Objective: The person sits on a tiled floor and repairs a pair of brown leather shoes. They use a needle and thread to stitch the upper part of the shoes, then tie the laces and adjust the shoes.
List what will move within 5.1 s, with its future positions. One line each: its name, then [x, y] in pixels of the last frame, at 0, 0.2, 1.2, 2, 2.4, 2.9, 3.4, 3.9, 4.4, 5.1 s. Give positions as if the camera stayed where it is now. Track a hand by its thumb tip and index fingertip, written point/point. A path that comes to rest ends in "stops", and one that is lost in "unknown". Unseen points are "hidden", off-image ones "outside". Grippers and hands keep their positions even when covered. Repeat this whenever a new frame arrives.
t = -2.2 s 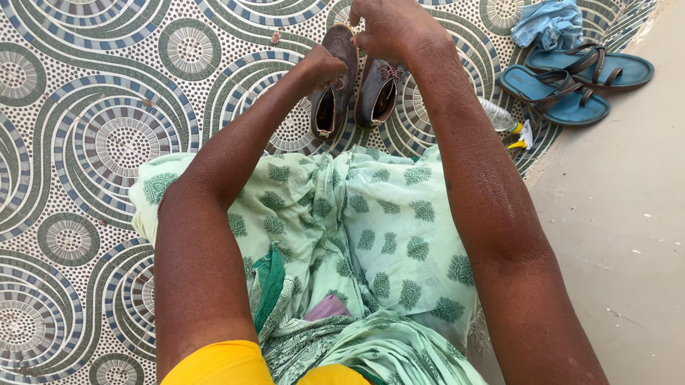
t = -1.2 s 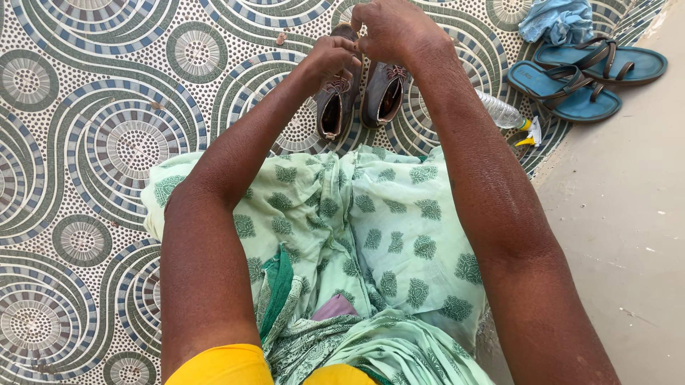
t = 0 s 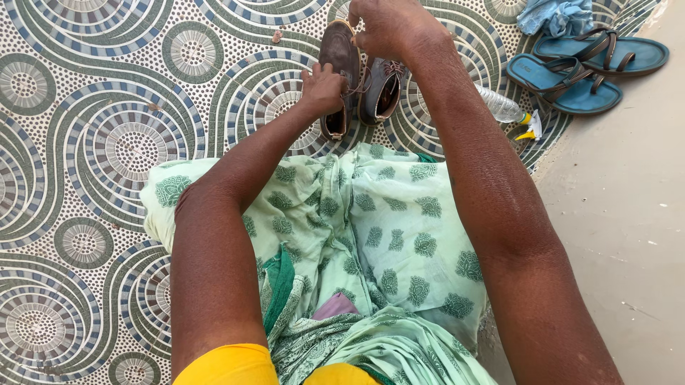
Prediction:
left hand: [336, 101]/[342, 96] [340, 100]/[344, 99] [326, 97]/[326, 78] [330, 100]/[332, 101] [326, 105]/[323, 96] [363, 95]/[365, 101] [329, 81]/[332, 84] [319, 89]/[325, 95] stops

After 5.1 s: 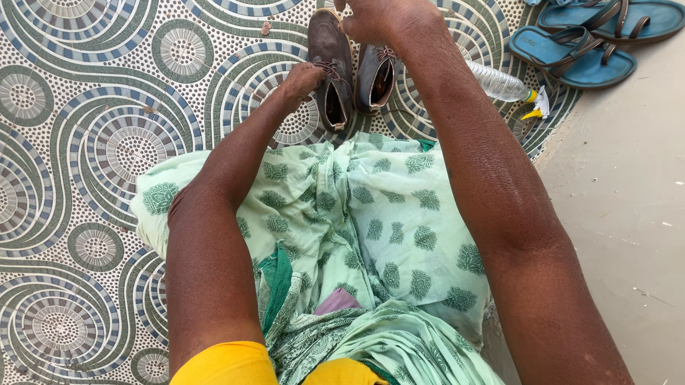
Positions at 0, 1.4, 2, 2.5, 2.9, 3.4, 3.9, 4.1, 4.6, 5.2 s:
left hand: [320, 75]/[321, 80] [323, 82]/[305, 84] [314, 87]/[305, 91] [313, 58]/[310, 65] [318, 77]/[314, 79] [314, 85]/[313, 80] [287, 59]/[289, 64] [281, 68]/[292, 51] [314, 84]/[317, 82] [312, 87]/[312, 78]

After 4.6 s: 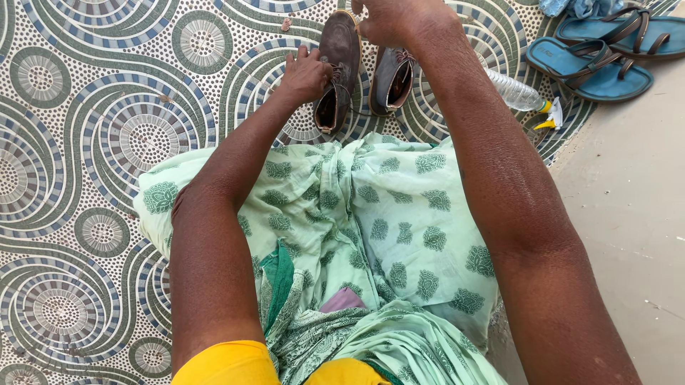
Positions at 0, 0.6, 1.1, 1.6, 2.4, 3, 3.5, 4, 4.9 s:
brown leather lace-up shoe: [336, 73] [335, 71] [335, 72] [338, 71] [342, 74] [341, 76] [333, 85] [313, 81] [341, 93]
left hand: [325, 81]/[329, 80] [323, 84]/[324, 75] [317, 86]/[320, 73] [320, 83]/[316, 69] [334, 86]/[333, 85] [324, 59]/[313, 46] [314, 66]/[300, 40] [302, 34]/[293, 21] [322, 19]/outside
right hand: [368, 33]/[362, 12] [364, 32]/[360, 10] [366, 33]/[362, 12] [369, 32]/[366, 10] [366, 30]/[365, 7] [367, 32]/[362, 10] [369, 61]/[356, 52] [385, 91]/[360, 71] [348, 69]/[346, 57]

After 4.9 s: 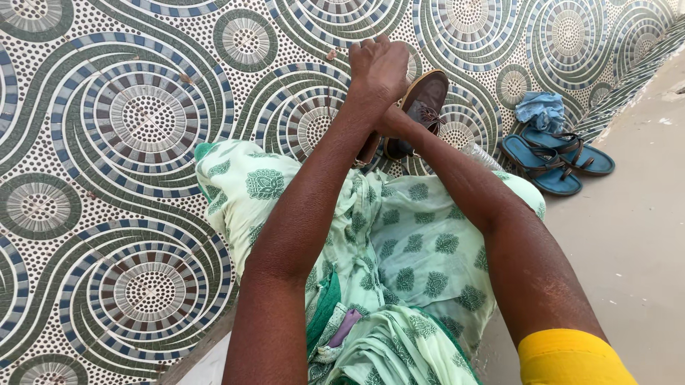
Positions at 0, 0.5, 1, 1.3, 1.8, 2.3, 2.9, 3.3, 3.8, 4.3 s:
brown leather lace-up shoe: [368, 141] [372, 143] [364, 142] [362, 142] [372, 130] [382, 135] [395, 137] [387, 141] [378, 136] [383, 127]
left hand: [395, 82]/[392, 65] [394, 87]/[391, 66] [392, 93]/[391, 75] [392, 95]/[389, 80] [398, 104]/[392, 92] [391, 103]/[384, 96] [392, 114]/[387, 103] [393, 114]/[401, 82] [400, 123]/[406, 108] [389, 102]/[389, 87]
right hand: [363, 122]/[362, 111] [386, 132]/[379, 123] [374, 133]/[371, 122] [371, 134]/[360, 123] [361, 135]/[358, 131] [383, 121]/[379, 119] [398, 98]/[391, 96] [390, 97]/[387, 85] [397, 111]/[389, 103] [386, 118]/[392, 87]

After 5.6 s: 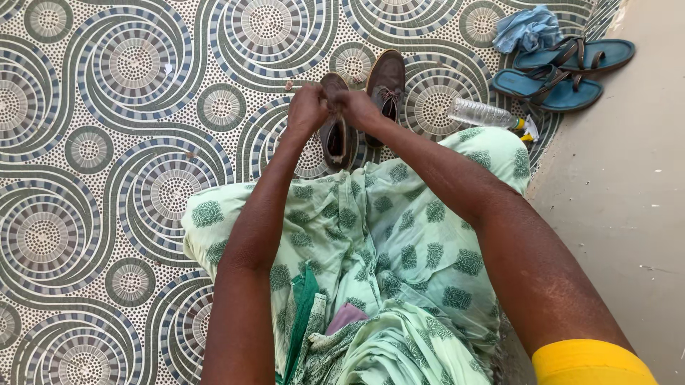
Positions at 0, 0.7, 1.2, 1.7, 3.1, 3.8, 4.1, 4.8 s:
left hand: [324, 104]/[326, 101] [332, 119]/[332, 119] [323, 104]/[324, 99] [333, 124]/[327, 120] [325, 124]/[321, 126] [316, 117]/[320, 118] [297, 104]/[292, 90] [325, 147]/[316, 125]
right hand: [336, 106]/[331, 104] [334, 118]/[334, 119] [336, 106]/[331, 102] [340, 127]/[335, 123] [339, 138]/[337, 124] [360, 157]/[357, 155] [358, 149]/[349, 138] [352, 153]/[335, 146]

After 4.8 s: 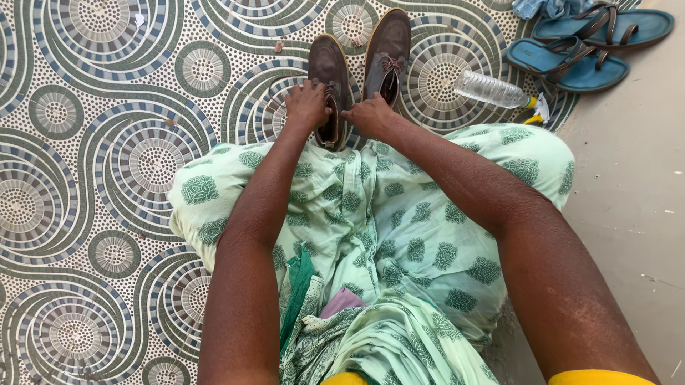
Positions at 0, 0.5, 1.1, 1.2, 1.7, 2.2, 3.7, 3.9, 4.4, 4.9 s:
left hand: [330, 115]/[320, 89] [310, 111]/[318, 94] [322, 105]/[323, 104] [320, 101]/[323, 101] [339, 91]/[337, 90] [335, 98]/[340, 95] [337, 78]/[340, 64] [341, 81]/[340, 64] [328, 85]/[334, 73] [338, 93]/[339, 64]
right hand: [359, 121]/[341, 114] [367, 127]/[355, 123] [366, 131]/[349, 120] [367, 128]/[355, 121] [371, 119]/[362, 107] [361, 117]/[353, 99] [345, 90]/[345, 90] [344, 81]/[345, 79] [363, 95]/[358, 90] [345, 101]/[336, 78]

